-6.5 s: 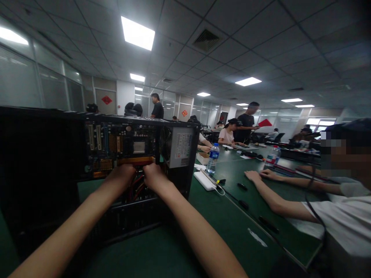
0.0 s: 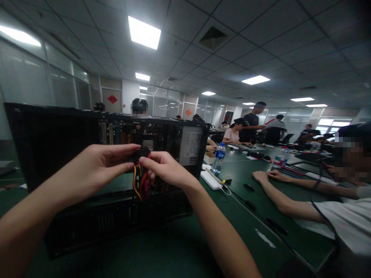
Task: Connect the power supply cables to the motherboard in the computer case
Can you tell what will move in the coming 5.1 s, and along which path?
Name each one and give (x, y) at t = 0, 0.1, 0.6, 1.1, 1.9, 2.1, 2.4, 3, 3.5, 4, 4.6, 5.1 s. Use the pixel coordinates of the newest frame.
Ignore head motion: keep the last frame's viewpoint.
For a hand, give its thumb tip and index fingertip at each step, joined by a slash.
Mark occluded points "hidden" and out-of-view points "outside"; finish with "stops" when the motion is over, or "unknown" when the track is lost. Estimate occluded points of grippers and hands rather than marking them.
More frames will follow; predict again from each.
multicolored power supply cable bundle with connector: (142, 171) (143, 171) (145, 171) (152, 175) (148, 182) (148, 180) (136, 174) (146, 184) (145, 181) (145, 180) (142, 185) (140, 185)
right hand: (142, 161)/(146, 169) (142, 160)/(146, 168) (147, 159)/(149, 170) (150, 164)/(151, 175) (142, 176)/(147, 184) (144, 164)/(143, 179) (142, 170)/(133, 165) (142, 175)/(137, 171) (152, 166)/(148, 164) (151, 168)/(150, 167) (157, 177)/(155, 175) (156, 176)/(153, 173)

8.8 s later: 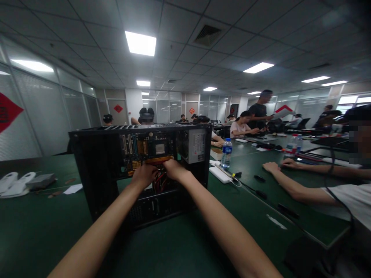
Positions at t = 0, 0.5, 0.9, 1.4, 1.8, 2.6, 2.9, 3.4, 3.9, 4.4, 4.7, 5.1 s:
multicolored power supply cable bundle with connector: (159, 178) (160, 179) (162, 179) (160, 182) (158, 183) hidden hidden hidden (157, 169) (159, 180) (159, 180) (158, 174)
left hand: (162, 172)/(162, 173) (161, 173)/(162, 174) (161, 173)/(162, 175) (161, 173)/(162, 174) (160, 173)/(160, 175) (162, 182)/(164, 178) (163, 182)/(168, 177) (164, 182)/(169, 175) (159, 168)/(156, 175) (162, 172)/(158, 179) (163, 172)/(159, 179) (159, 166)/(160, 165)
right hand: (173, 171)/(168, 168) (175, 171)/(170, 170) (175, 173)/(171, 171) (174, 173)/(171, 172) (164, 167)/(164, 168) (154, 168)/(156, 174) (154, 168)/(154, 174) (155, 167)/(156, 176) (163, 172)/(162, 176) (168, 199)/(168, 201) (171, 199)/(170, 202) (159, 176)/(166, 180)

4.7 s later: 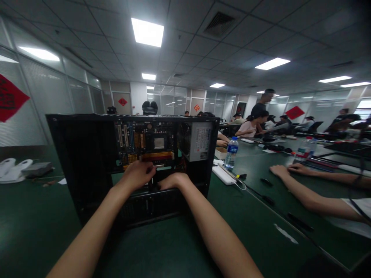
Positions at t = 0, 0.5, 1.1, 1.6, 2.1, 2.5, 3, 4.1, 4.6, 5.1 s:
multicolored power supply cable bundle with connector: (156, 176) (154, 170) (154, 156) (158, 159) (161, 159) (160, 163) (158, 164) (156, 167) (160, 170) (158, 176)
left hand: (160, 168)/(155, 176) (156, 161)/(157, 161) (155, 161)/(151, 140) (156, 160)/(155, 138) (153, 158)/(152, 135) (155, 161)/(154, 135) (155, 165)/(156, 142) (149, 162)/(153, 158) (160, 161)/(163, 160) (155, 168)/(158, 167)
right hand: (167, 198)/(166, 200) (156, 172)/(163, 177) (158, 141)/(163, 155) (157, 142)/(159, 151) (151, 147)/(153, 149) (150, 150)/(151, 152) (149, 162)/(145, 144) (162, 157)/(156, 156) (169, 159)/(165, 159) (174, 169)/(172, 167)

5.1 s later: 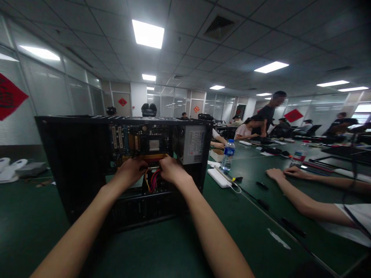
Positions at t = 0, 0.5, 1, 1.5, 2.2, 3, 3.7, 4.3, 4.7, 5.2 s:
left hand: (150, 170)/(153, 170) (153, 172)/(155, 174) (152, 172)/(155, 174) (151, 171)/(155, 173) (152, 171)/(153, 172) (153, 173)/(154, 173) (151, 173)/(153, 175) (152, 174)/(154, 174) (152, 176)/(155, 177) (154, 175)/(155, 177)
right hand: (168, 171)/(166, 169) (165, 175)/(164, 172) (165, 175)/(164, 173) (164, 176)/(164, 173) (162, 178)/(162, 175) (161, 173)/(159, 170) (160, 174)/(160, 172) (162, 172)/(160, 170) (160, 172)/(158, 170) (167, 171)/(162, 171)

